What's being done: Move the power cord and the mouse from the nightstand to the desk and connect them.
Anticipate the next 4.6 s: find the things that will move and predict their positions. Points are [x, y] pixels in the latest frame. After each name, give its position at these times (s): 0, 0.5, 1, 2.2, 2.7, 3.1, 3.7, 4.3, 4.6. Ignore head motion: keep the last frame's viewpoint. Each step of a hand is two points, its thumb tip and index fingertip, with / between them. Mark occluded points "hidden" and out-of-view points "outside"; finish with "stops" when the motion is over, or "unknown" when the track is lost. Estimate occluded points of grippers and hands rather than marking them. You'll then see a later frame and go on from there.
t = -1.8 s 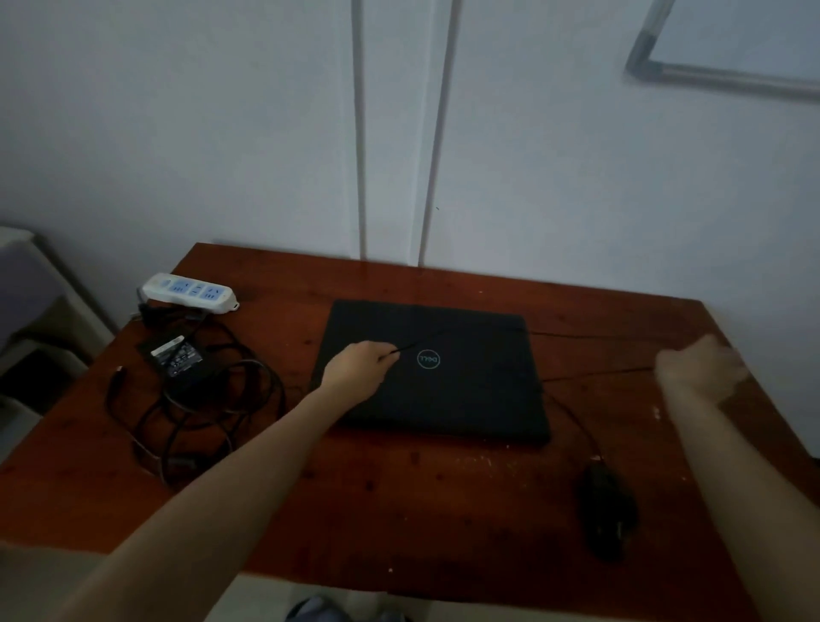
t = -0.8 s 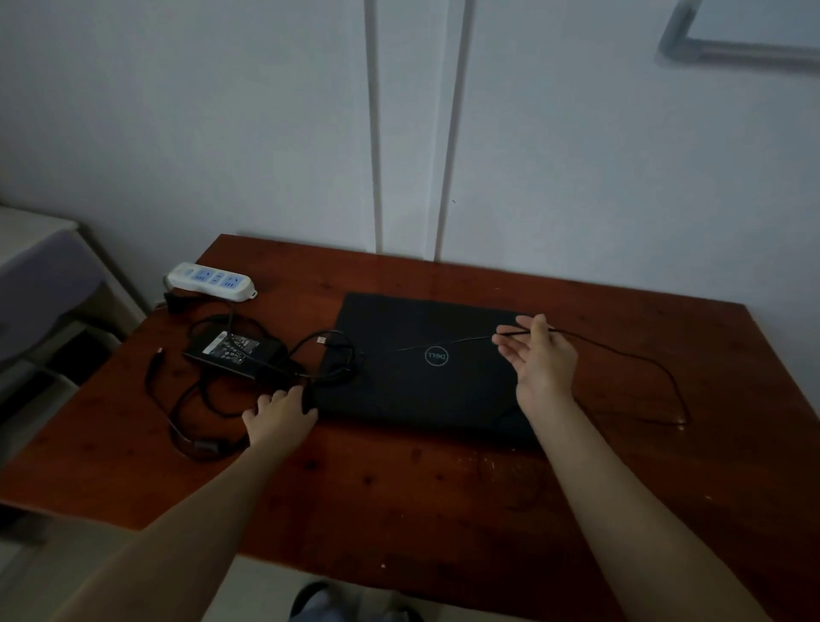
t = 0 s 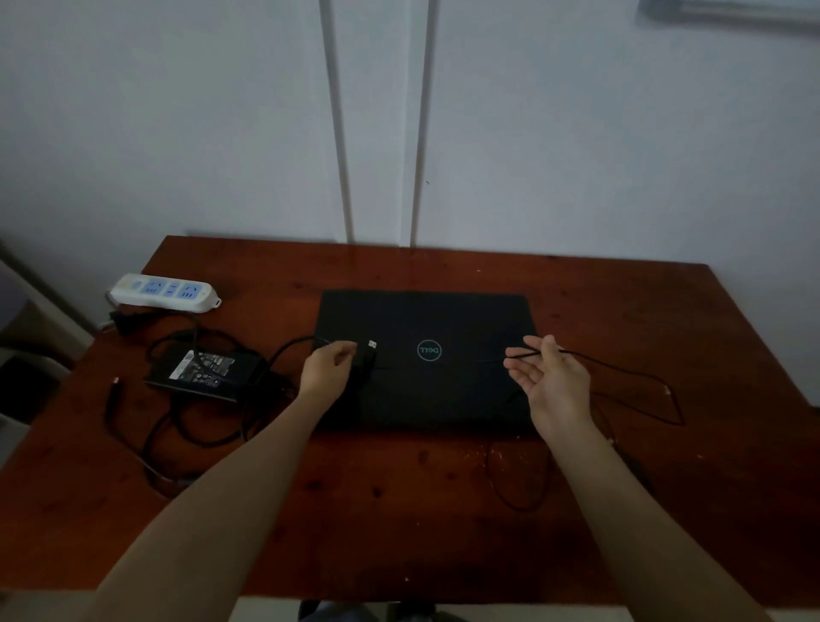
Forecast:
black wired mouse: [633, 475] [605, 483] [635, 508] hidden hidden hidden hidden hidden hidden
black power adapter with cord: [205, 373] [201, 371] [184, 378] [151, 378] [104, 414] [110, 424] [125, 424] [15, 373] [55, 378]
left hand: [344, 353]/[345, 338] [320, 359]/[313, 354] [272, 413]/[272, 414] [128, 444]/[152, 409] [42, 431]/[74, 422] [81, 399]/[100, 403] [85, 371]/[101, 374] [130, 291]/[144, 270] [152, 298]/[163, 265]
right hand: [548, 337]/[524, 338] [669, 323]/[641, 316] [750, 352]/[722, 358] [180, 399]/[205, 363] [155, 463]/[174, 393] [103, 362]/[181, 346] [117, 344]/[148, 331] [192, 259]/[197, 264] [194, 270]/[203, 270]

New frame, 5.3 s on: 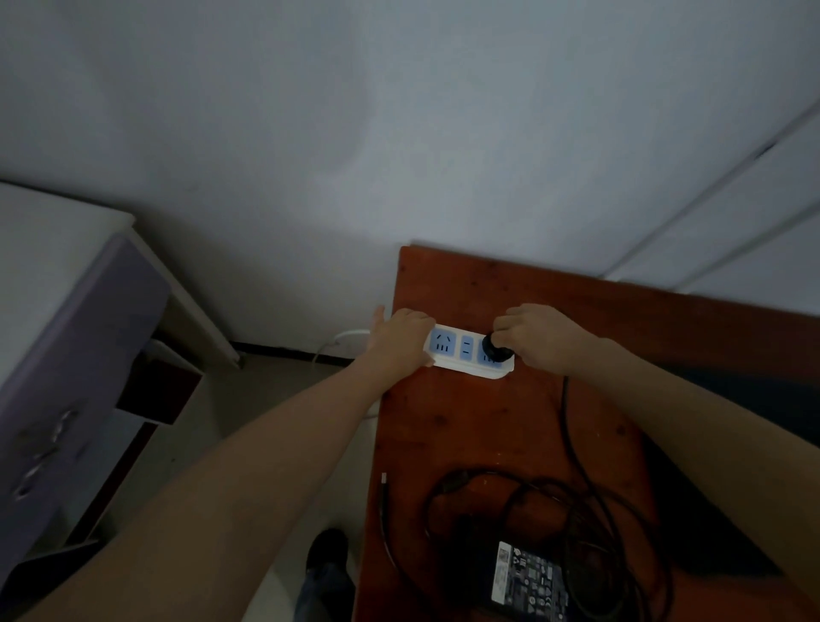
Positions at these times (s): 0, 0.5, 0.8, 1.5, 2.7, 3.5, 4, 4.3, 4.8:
black power adapter with cord: [525, 580] [527, 579] [527, 580] [529, 585] [527, 579] [518, 600] outside outside outside
left hand: [433, 358]/[434, 318] [434, 357]/[434, 315] [434, 356]/[435, 315] [433, 353]/[432, 310] outside/[417, 609] outside outside outside outside
right hand: [540, 357]/[516, 357] [501, 340]/[488, 342] [507, 339]/[487, 338] [498, 344]/[490, 346] outside/[630, 584] [562, 580]/[559, 542] [575, 618]/[547, 593] outside unknown

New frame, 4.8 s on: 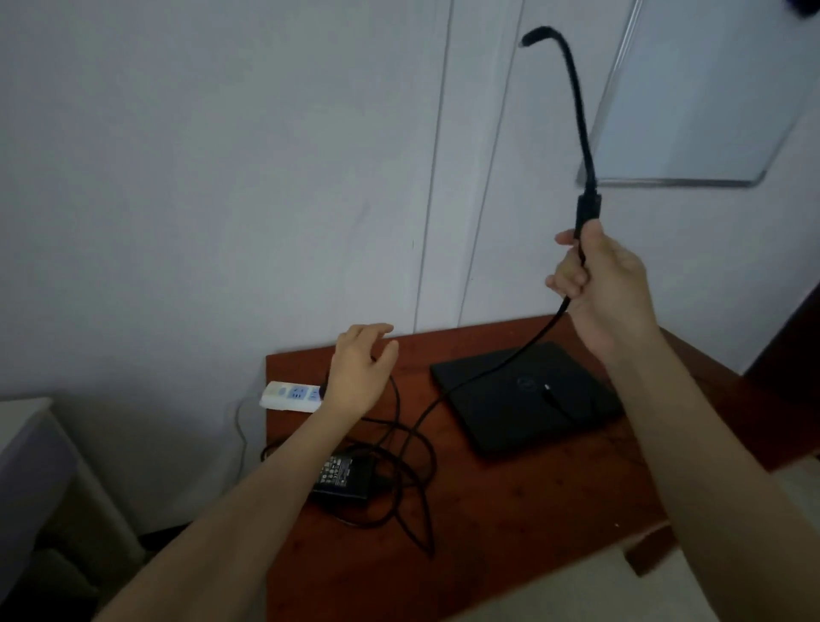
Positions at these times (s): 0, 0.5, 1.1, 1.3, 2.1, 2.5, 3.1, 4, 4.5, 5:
black power adapter with cord: [338, 475] [368, 472] [392, 472] [407, 474] [333, 451] [316, 456] [301, 476] [306, 466] [303, 470] [298, 468]
left hand: [394, 338]/[391, 329] [420, 297]/[433, 323] [442, 377]/[465, 381] [449, 387]/[469, 387] [404, 395]/[396, 396] [405, 410]/[397, 403] [412, 404]/[407, 398] [410, 382]/[406, 388] [414, 393]/[413, 389] [414, 390]/[415, 389]
right hand: [586, 223]/[554, 242] [489, 417]/[484, 428] [510, 378]/[505, 333] [493, 392]/[483, 372] [485, 426]/[482, 415] [470, 389]/[475, 377] [458, 390]/[468, 379] stops

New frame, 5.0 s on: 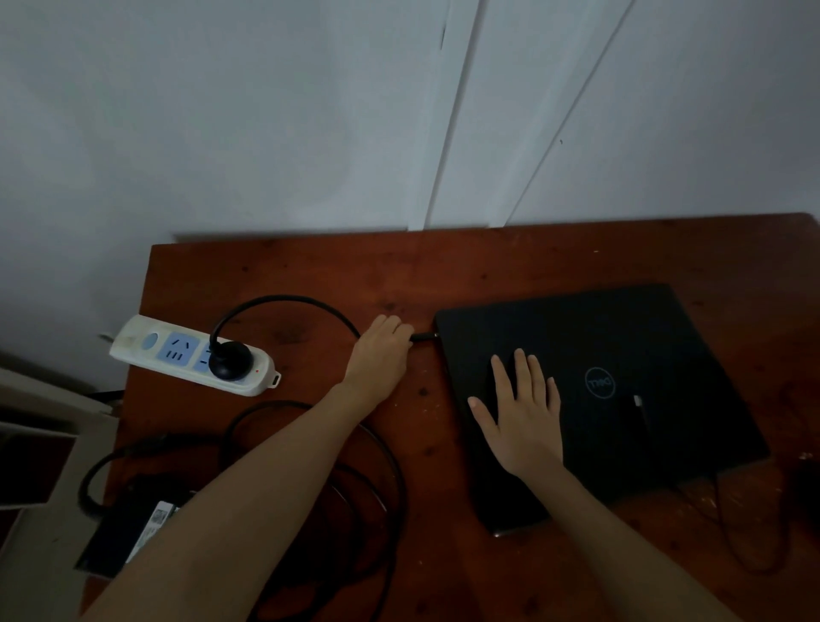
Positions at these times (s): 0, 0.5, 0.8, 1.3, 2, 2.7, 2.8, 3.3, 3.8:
black wired mouse: [819, 501] [819, 501] [819, 501] [819, 501] [819, 501] [801, 491] [794, 492] [590, 591] outside
black power adapter with cord: [138, 532] [131, 520] [137, 519] [131, 511] [188, 536] stops
left hand: [400, 348]/[403, 349] [396, 356]/[405, 354] [401, 343]/[405, 346] [398, 351]/[404, 357] [605, 391]/[603, 343] [709, 506]/[708, 475] [689, 506]/[690, 478] [436, 539]/[434, 509] [123, 560]/[153, 545]
right hand: [472, 396]/[496, 352] [472, 393]/[496, 351] [477, 392]/[497, 349] [475, 396]/[495, 349] [720, 453]/[739, 408] [819, 524]/outside [818, 530]/outside outside/[584, 548] outside/[411, 556]

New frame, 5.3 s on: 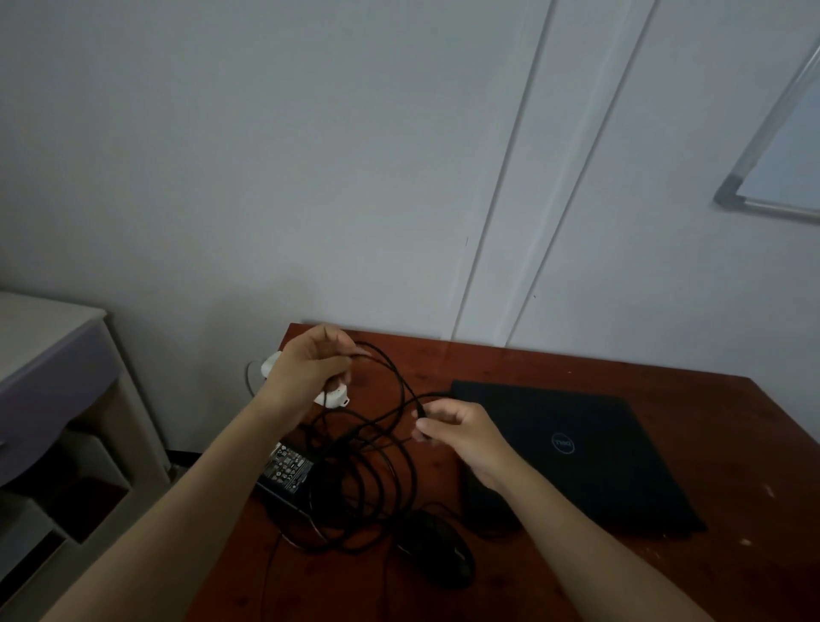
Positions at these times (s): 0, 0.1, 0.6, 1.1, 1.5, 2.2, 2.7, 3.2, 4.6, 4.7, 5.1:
black wired mouse: [436, 548] [435, 548] [431, 545] [431, 539] [432, 535] [435, 561] [433, 563] stops
left hand: [347, 362]/[352, 354] [349, 367]/[357, 364] [417, 386]/[426, 385] [341, 394]/[339, 392] [375, 415]/[375, 412] [434, 441]/[431, 439] [437, 458]/[432, 468] [441, 453]/[439, 448] [446, 448]/[446, 440] stops
right hand: [415, 424]/[409, 417] [437, 420]/[435, 408] [429, 394]/[427, 373] [529, 463]/[544, 456] [458, 480]/[470, 461] [477, 472]/[487, 455] [490, 467]/[502, 448] [490, 468]/[503, 449] [489, 470]/[503, 456] stops

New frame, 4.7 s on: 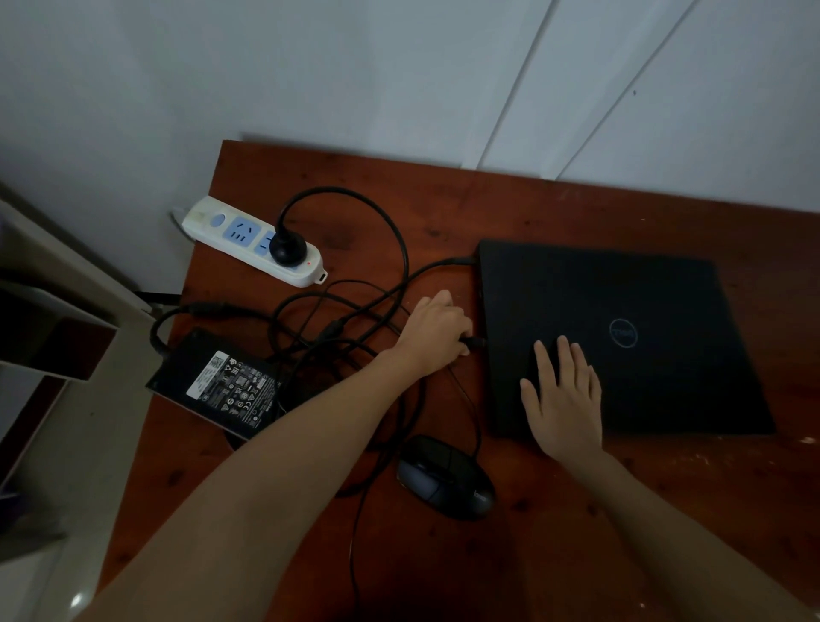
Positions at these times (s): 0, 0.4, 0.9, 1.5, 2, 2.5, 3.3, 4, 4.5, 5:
black wired mouse: [446, 477] [446, 478] [449, 477] [429, 473] [523, 499] hidden hidden hidden outside outside
left hand: [473, 344]/[470, 329] [472, 344]/[472, 329] [456, 342]/[447, 306] [348, 424]/[340, 393] [411, 496]/[350, 410] outside outside outside [146, 216]/[153, 248] [580, 30]/[569, 18]
right hand: [525, 376]/[540, 348] [524, 378]/[538, 352] [522, 375]/[538, 338] [427, 512]/[429, 426] [531, 564]/[500, 438] unknown

